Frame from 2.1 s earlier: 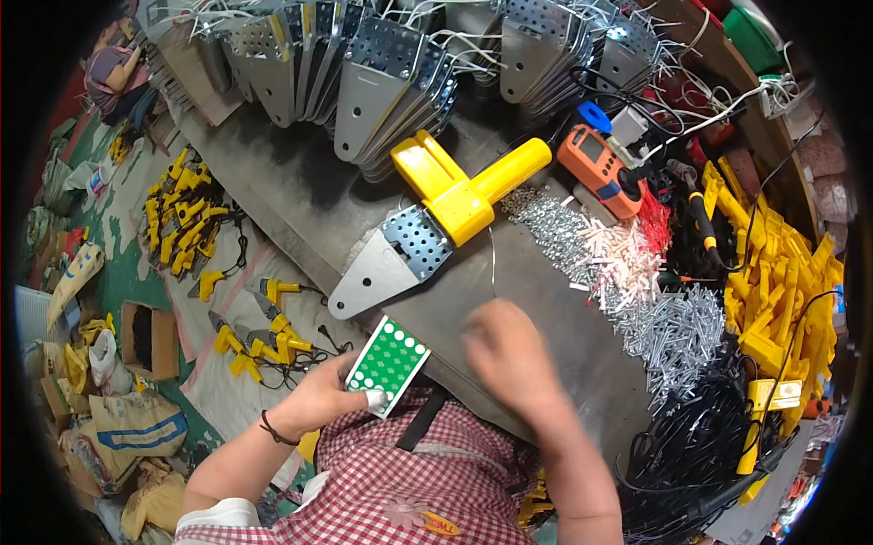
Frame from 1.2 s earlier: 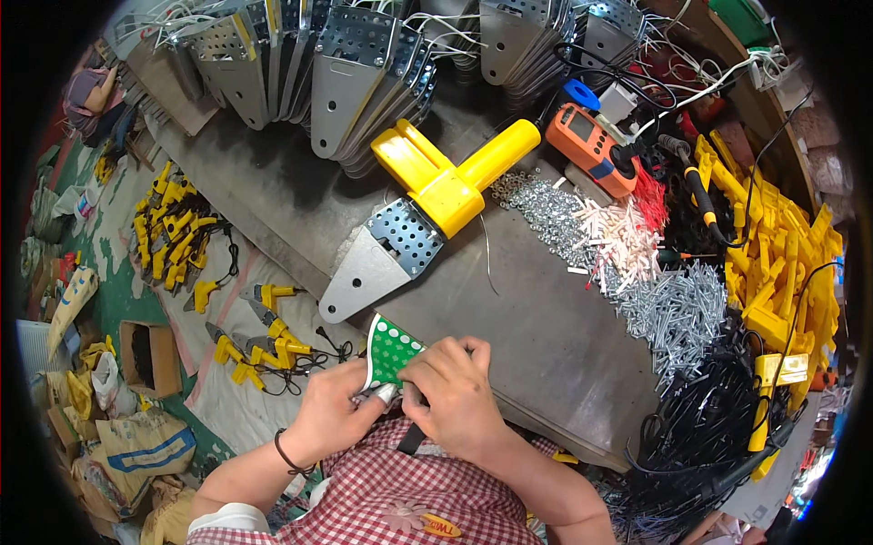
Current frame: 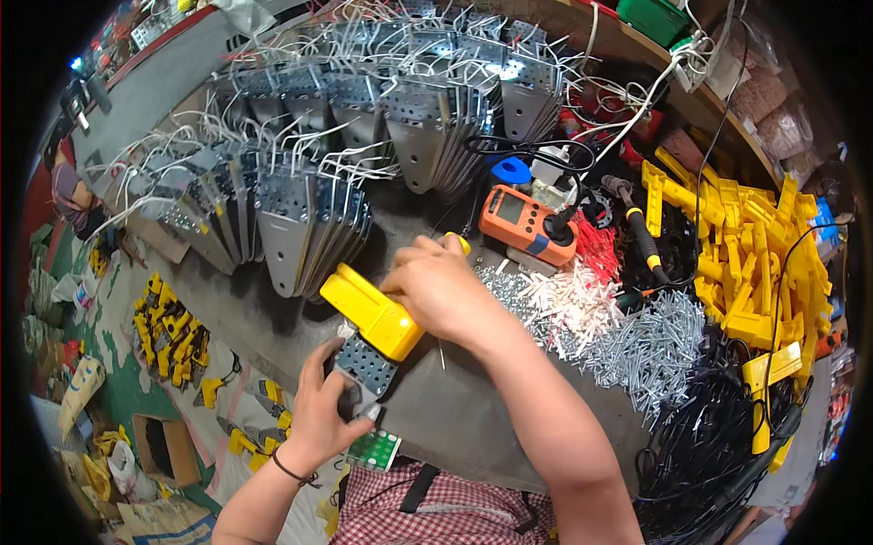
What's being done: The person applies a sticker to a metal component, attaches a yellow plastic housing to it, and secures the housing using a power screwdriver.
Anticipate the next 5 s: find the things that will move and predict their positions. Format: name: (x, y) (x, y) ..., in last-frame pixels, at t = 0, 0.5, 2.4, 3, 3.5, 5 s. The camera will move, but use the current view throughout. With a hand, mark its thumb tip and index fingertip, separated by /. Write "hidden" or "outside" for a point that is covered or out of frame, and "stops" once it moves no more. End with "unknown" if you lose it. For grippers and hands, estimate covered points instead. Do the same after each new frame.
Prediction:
assembled yellow pipe welder: (381, 334) (391, 306) hidden hidden hidden hidden
metal heating plate with white wires: hidden hidden (449, 408) (520, 414) (528, 414) (551, 430)
black spacer ring: hidden hidden (565, 440) (534, 438) (516, 422) hidden
left hand: (366, 412)/(343, 391) (426, 317)/(442, 239) (489, 434)/(503, 420) (492, 444)/(522, 401) (513, 447)/(532, 407) (453, 405)/(440, 364)
right hand: (410, 288)/(403, 286) (540, 303)/(548, 265) (559, 455)/(576, 423) (522, 446)/(576, 380) (779, 438)/(788, 430) (655, 401)/(661, 395)

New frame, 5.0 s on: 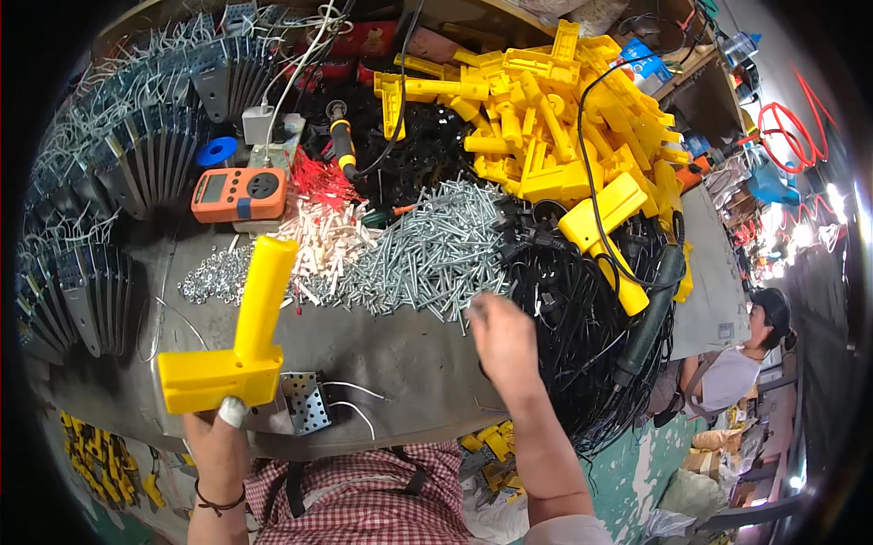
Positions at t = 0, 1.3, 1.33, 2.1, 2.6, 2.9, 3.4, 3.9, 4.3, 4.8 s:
metal heating plate with white wires: (284, 405) (284, 405) (284, 405) (275, 407) (269, 408) (269, 410) (271, 413) (264, 405) (253, 406) (261, 421)
black spacer ring: hidden hidden hidden hidden hidden hidden hidden (313, 410) (302, 414) (317, 434)
yellow plastic housing half: (243, 357) (298, 404) (295, 402) (316, 393) (359, 367) (347, 379) (355, 374) (356, 385) (345, 391) (365, 416)
dark green power screwdriver: (652, 313) (652, 313) (652, 313) (652, 313) (652, 313) (652, 313) (652, 313) (661, 315) (675, 350) (583, 369)
left hand: (229, 397)/(213, 363) (294, 434)/(273, 358) (294, 431)/(270, 357) (306, 431)/(280, 379) (343, 445)/(311, 345) (340, 429)/(325, 367) (338, 432)/(319, 365) (331, 428)/(316, 375) (322, 438)/(308, 380) (332, 457)/(326, 399)
right hand: (472, 305)/(476, 296) (362, 412)/(356, 398) (357, 416)/(350, 401) (367, 385)/(381, 364) (425, 388)/(389, 355) (410, 386)/(379, 353) (407, 390)/(382, 354) (651, 334)/(675, 322) (674, 361)/(671, 294) (615, 393)/(606, 295)

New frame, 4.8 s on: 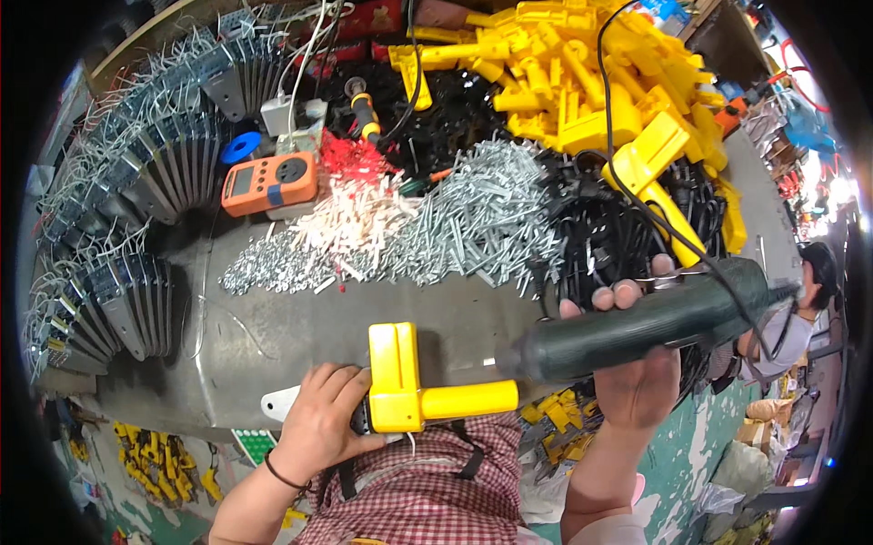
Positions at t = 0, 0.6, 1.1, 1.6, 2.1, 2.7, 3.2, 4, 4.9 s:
black spacer ring: (363, 414) (351, 421) (353, 418) (370, 412) (374, 400) (367, 403) (366, 404) (371, 407) hidden
yellow plastic housing half: (412, 392) (402, 405) (396, 394) (403, 385) (404, 380) (398, 382) (397, 383) (403, 384) (400, 371)
dark green power screwdriver: (638, 327) (565, 367) (557, 367) (539, 357) (544, 357) (538, 358) (538, 359) (541, 354) (559, 372)
left hand: (380, 437)/(370, 378) (368, 445)/(365, 380) (368, 441)/(363, 378) (384, 435)/(364, 372) (285, 314)/(275, 304) (344, 395)/(329, 388) (341, 398)/(327, 391) (344, 411)/(355, 391) (384, 425)/(362, 353)
right hand: (674, 353)/(657, 242) (624, 341)/(601, 313) (611, 347)/(590, 316) (594, 340)/(576, 314) (597, 338)/(579, 308) (588, 338)/(573, 311) (592, 340)/(574, 314) (600, 335)/(582, 305) (613, 359)/(597, 322)

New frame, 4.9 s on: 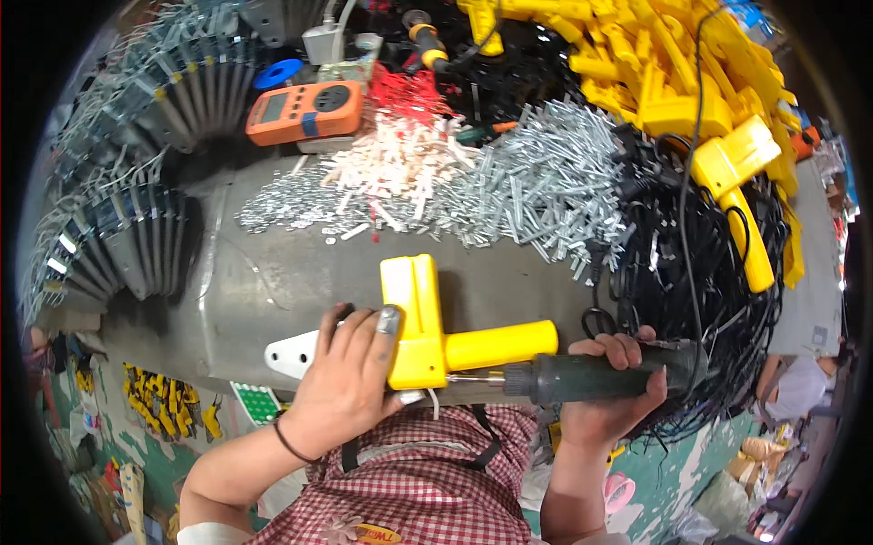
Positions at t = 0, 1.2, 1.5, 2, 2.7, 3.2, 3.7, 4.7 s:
metal heating plate with white wires: (321, 357) (322, 357) (320, 355) (314, 348) (275, 340) (341, 367) (321, 369) (321, 369)
yellow plastic housing half: (431, 341) (422, 345) (420, 341) (405, 341) (376, 312) (466, 359) (447, 380) (447, 380)
dark green power screwdriver: (607, 376) (589, 380) (589, 380) (564, 378) (803, 241) (793, 261) stops
black power cord: hidden hidden hidden hidden hidden (671, 336) (514, 286) (637, 425)
left hand: (402, 397)/(393, 315) (359, 393)/(346, 393) (361, 392)/(352, 385) (354, 389)/(354, 376) (281, 349)/(263, 311) (464, 442)/(480, 391) (436, 349)/(464, 324) (443, 365)/(463, 322)
right hand: (663, 374)/(654, 328) (646, 369)/(634, 330) (649, 375)/(637, 336) (632, 368)/(615, 333) (809, 254)/(819, 250) (677, 345)/(683, 336) (533, 299)/(529, 250) (737, 281)/(708, 250)

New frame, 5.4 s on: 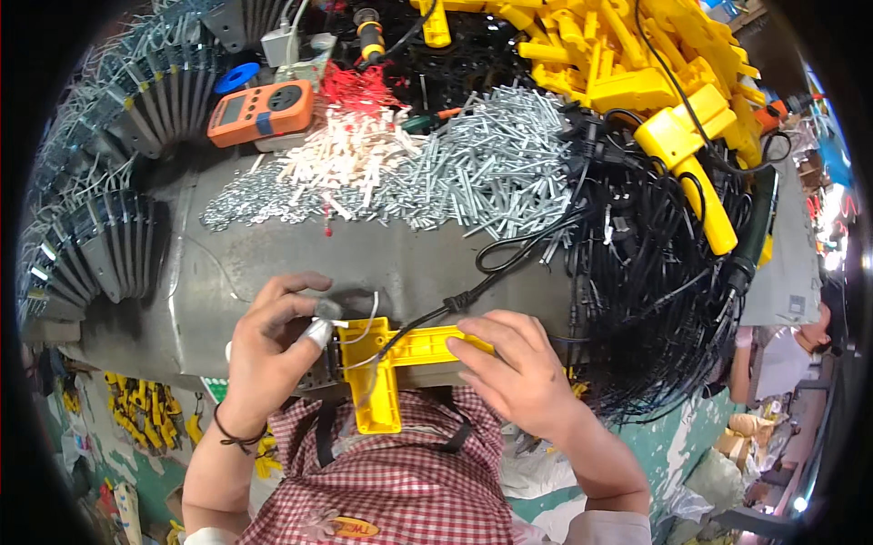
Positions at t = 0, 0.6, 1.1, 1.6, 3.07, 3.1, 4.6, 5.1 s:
yellow plastic housing half: (386, 361) (341, 381) stops
black power cord: (484, 279) (472, 256) (479, 243) (471, 243) (484, 258) (482, 258) (465, 249) (467, 250)
white insulating sleeve: (336, 323) (321, 315) (309, 308) (316, 311) (335, 295) (334, 285) (294, 314) (310, 308)
left hand: (322, 331)/(329, 314) (336, 348)/(337, 332) (304, 319)/(293, 301) (307, 329)/(293, 314) (289, 211)/(286, 192) (288, 211)/(285, 192) (310, 325)/(306, 310) (270, 334)/(282, 306)
right hand: (472, 374)/(453, 344) (425, 375)/(400, 363) (362, 307)/(368, 297) (362, 317)/(370, 309) (345, 280)/(344, 288) (344, 276)/(343, 284) (327, 319)/(324, 301) (326, 321)/(314, 289)

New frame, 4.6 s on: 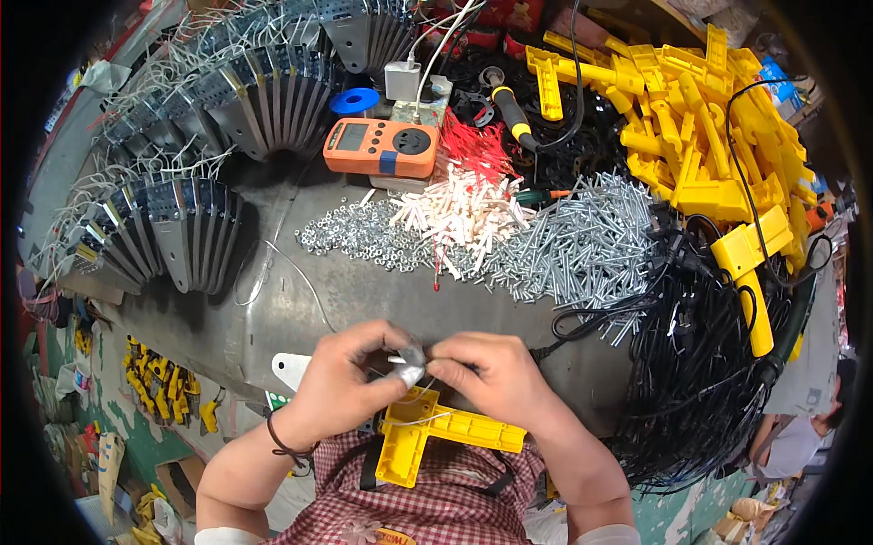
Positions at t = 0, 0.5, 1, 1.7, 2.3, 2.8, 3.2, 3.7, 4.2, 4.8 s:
black power cord: (566, 331) (565, 331) (521, 346) (585, 350) (587, 361) (576, 358) (572, 357) (568, 357) (568, 355) (569, 343)
red indicator light wire: (436, 272) (436, 272) (425, 296) (408, 332) (421, 372) (420, 362) (419, 359) (405, 371) (407, 399) (397, 377)
white insulating sleeve: (398, 360) (412, 356) (515, 300) hidden hidden hidden hidden hidden hidden hidden
left hand: (413, 373)/(412, 358) (365, 372)/(385, 349) (427, 282)/(423, 264) (414, 347)/(416, 320) (405, 386)/(400, 365) (418, 371)/(419, 357) (416, 365)/(417, 354) (417, 371)/(417, 322) (415, 369)/(415, 322) (411, 368)/(408, 299)
right hand: (431, 370)/(428, 353) (424, 370)/(418, 338) (527, 274)/(509, 273) (448, 337)/(445, 321) (453, 367)/(450, 357) (449, 357)/(445, 355) (444, 362)/(442, 357) (447, 362)/(448, 356) (437, 360)/(440, 354) (440, 356)/(435, 345)

